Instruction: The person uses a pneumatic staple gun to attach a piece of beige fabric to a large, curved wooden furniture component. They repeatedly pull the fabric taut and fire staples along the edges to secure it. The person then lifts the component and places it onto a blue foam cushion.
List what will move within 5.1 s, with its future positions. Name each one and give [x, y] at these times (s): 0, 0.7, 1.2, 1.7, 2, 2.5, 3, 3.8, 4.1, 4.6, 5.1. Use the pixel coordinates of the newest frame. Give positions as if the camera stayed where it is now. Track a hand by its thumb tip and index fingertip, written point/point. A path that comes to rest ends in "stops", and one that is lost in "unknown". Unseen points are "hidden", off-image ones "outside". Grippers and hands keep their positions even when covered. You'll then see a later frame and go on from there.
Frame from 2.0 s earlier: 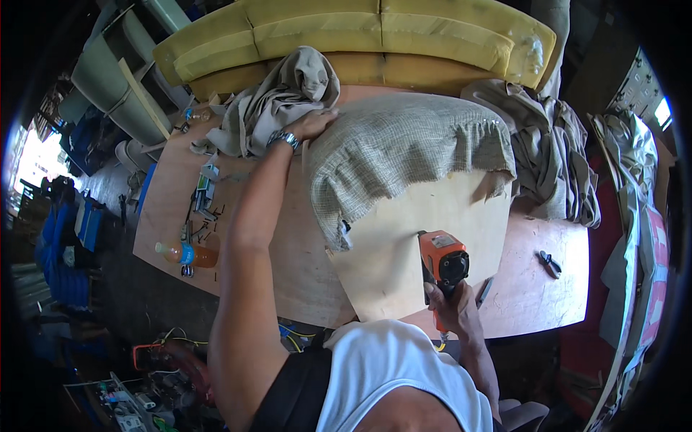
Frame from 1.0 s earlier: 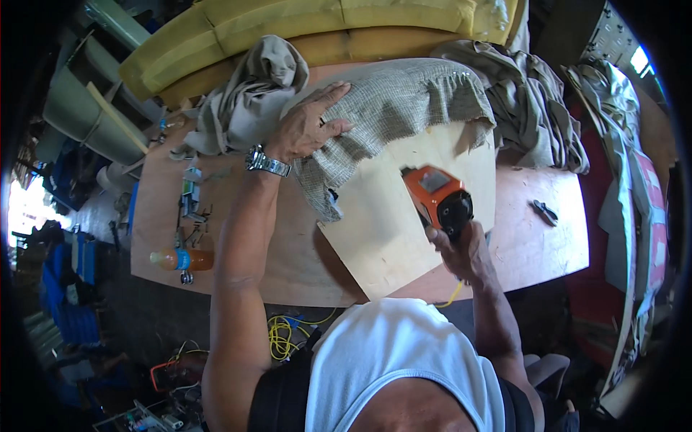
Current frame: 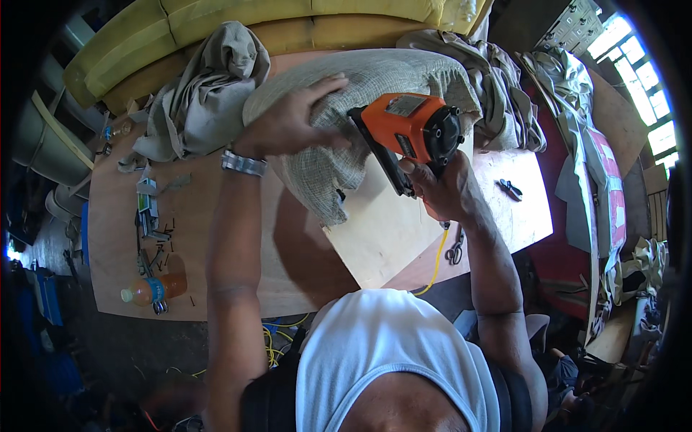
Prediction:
orange pneumatic staple gun: [409, 136] [421, 148] [404, 140] [403, 152] [427, 197] [437, 219] [435, 238] [432, 226] [443, 215] [457, 114] [448, 115]
plywood chair panel with beige fabric: [365, 167] [363, 161] [356, 157] [360, 164] [355, 171] [388, 152] [368, 148] [435, 133] [441, 136] [414, 142] [402, 142]
left hand: [340, 118]/[337, 76] [341, 117]/[333, 83] [350, 156]/[329, 81] [214, 100]/[260, 84] [265, 109]/[274, 93] [284, 67]/[297, 79] [301, 63]/[292, 74] [368, 66]/[367, 58] [390, 82]/[395, 61] [394, 94]/[405, 64] [393, 103]/[396, 59]
right hand: [397, 164]/[405, 160] [412, 179]/[417, 175] [396, 173]/[405, 164] [393, 186]/[401, 174] [415, 220]/[423, 215] [427, 242]/[437, 235] [425, 254]/[427, 248] [425, 244]/[426, 238] [438, 234]/[438, 229] [452, 136]/[449, 132] [441, 136]/[441, 129]

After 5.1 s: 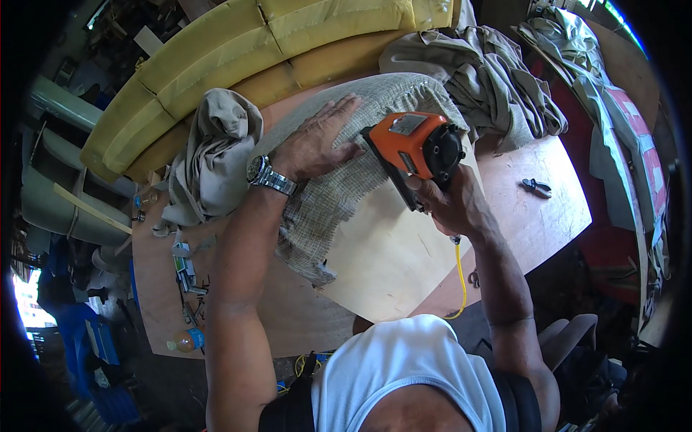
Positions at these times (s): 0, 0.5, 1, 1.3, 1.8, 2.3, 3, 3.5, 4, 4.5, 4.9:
orange pneumatic staple gun: [415, 152] [411, 162] [453, 216] [453, 212] [388, 166] [385, 178] [391, 184] [370, 191] [360, 204] [395, 264] [512, 276]
plywood chair panel with beige fabric: [373, 194] [376, 195] [385, 193] [387, 194] [371, 196] [357, 197] [356, 206] [349, 208] [334, 218] [377, 218] [388, 222]
left hand: [361, 151]/[355, 98] [357, 150]/[351, 98] [311, 122]/[315, 113] [337, 149]/[331, 112] unknown
right hand: [407, 183]/[414, 169] [405, 198]/[414, 185] [435, 236]/[438, 240] [436, 232]/[440, 237] [395, 203]/[400, 192] [389, 211]/[395, 196] [391, 208]/[404, 208] [381, 220]/[389, 206] [373, 230]/[383, 212] [395, 283]/[408, 260] [505, 288]/[511, 279]

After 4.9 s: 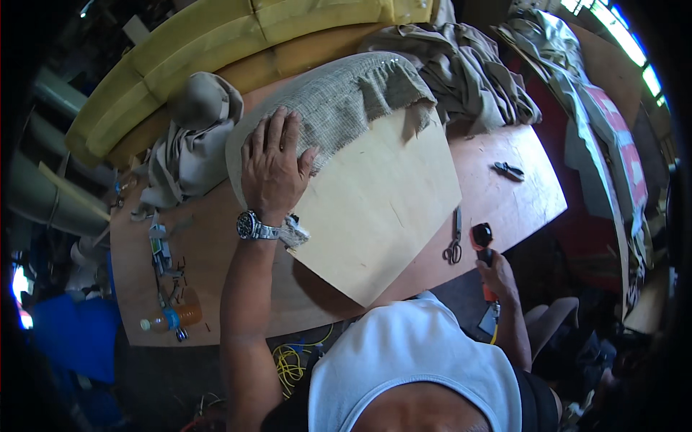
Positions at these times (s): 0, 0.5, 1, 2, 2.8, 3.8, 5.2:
orange pneumatic staple gun: [483, 248] [501, 210] stops
plywood chair panel with beige fabric: [351, 173] [342, 174] [347, 174] [290, 222] [293, 226] [275, 243] [310, 188]
left hand: [310, 146]/[292, 114] [305, 189]/[276, 166] [325, 215]/[287, 201] [273, 309]/[255, 312] [275, 321]/[262, 331] [342, 346]/[335, 349] [360, 328]/[352, 330]
right hand: [477, 262]/[484, 255] [494, 230]/[499, 212] [425, 142]/[419, 133] [391, 250]/[389, 247] [411, 278]/[407, 272] [421, 289]/[420, 285] [445, 253]/[438, 257]

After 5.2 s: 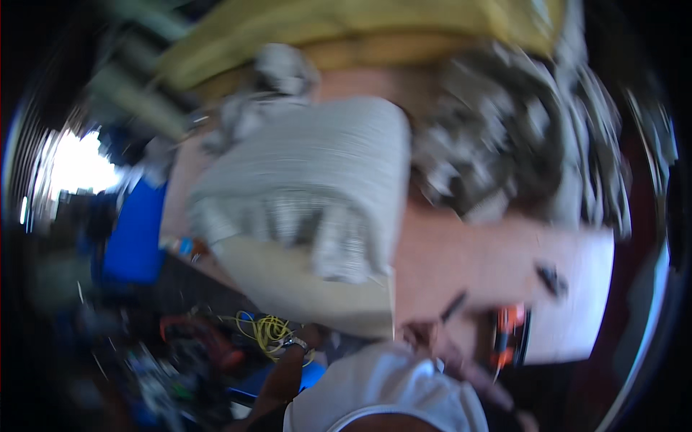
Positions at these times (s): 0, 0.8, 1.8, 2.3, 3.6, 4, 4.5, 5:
orange pneumatic staple gun: [509, 330] hidden [509, 320] [521, 308] hidden hidden hidden hidden
plywood chair panel with beige fabric: [308, 216] [297, 173] stops
left hand: [330, 336]/[325, 333] [314, 329]/[316, 328] [330, 340]/[329, 339] [340, 363]/[339, 364] [241, 343]/[244, 340] [215, 319]/[220, 322] [212, 325]/[217, 329] [171, 281]/[173, 281]
right hand: [405, 335]/[399, 333] [366, 296]/[369, 274] [500, 328]/[513, 323] [509, 316]/[519, 312] [241, 347]/[247, 335] [178, 295]/[179, 286] [183, 242]/[189, 228] [189, 247]/[192, 230]

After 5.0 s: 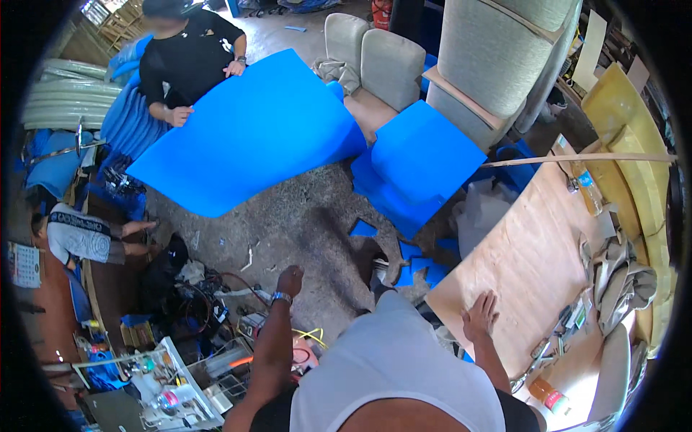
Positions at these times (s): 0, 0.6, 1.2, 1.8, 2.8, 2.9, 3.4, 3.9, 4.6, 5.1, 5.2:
left hand: [305, 276]/[301, 272] [328, 209]/[324, 209] [346, 102]/[342, 103] outside unknown
right hand: [463, 314]/[486, 295] [450, 290]/[474, 295] [452, 282]/[462, 296] [487, 229]/[499, 251] outside outside unknown

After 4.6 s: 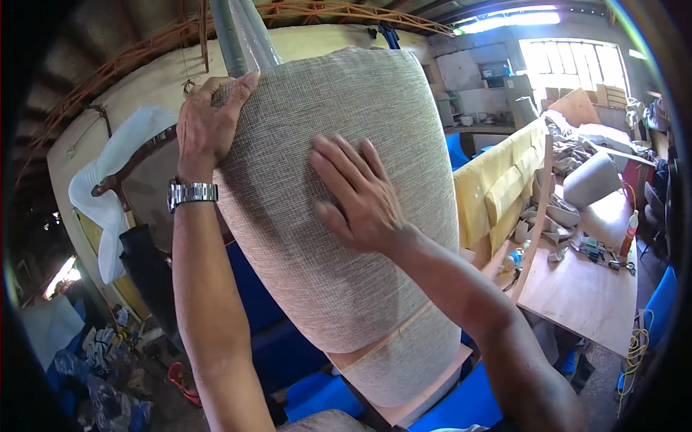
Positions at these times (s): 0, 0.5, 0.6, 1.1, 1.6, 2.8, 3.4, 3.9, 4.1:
left hand: [255, 79]/[224, 86] [238, 81]/[226, 83] [238, 79]/[227, 82] [256, 74]/[231, 91] [224, 72]/[216, 84] [188, 73]/[224, 65] [284, 81]/[263, 71] [205, 76]/[222, 81] [195, 76]/[220, 80]
right hand: [316, 195]/[319, 140] [334, 84]/[353, 48] [358, 66]/[376, 42] [354, 115]/[364, 72] [390, 60]/[391, 68] [231, 129]/[226, 96] [338, 49]/[330, 58] [309, 194]/[298, 141] [270, 128]/[276, 73]

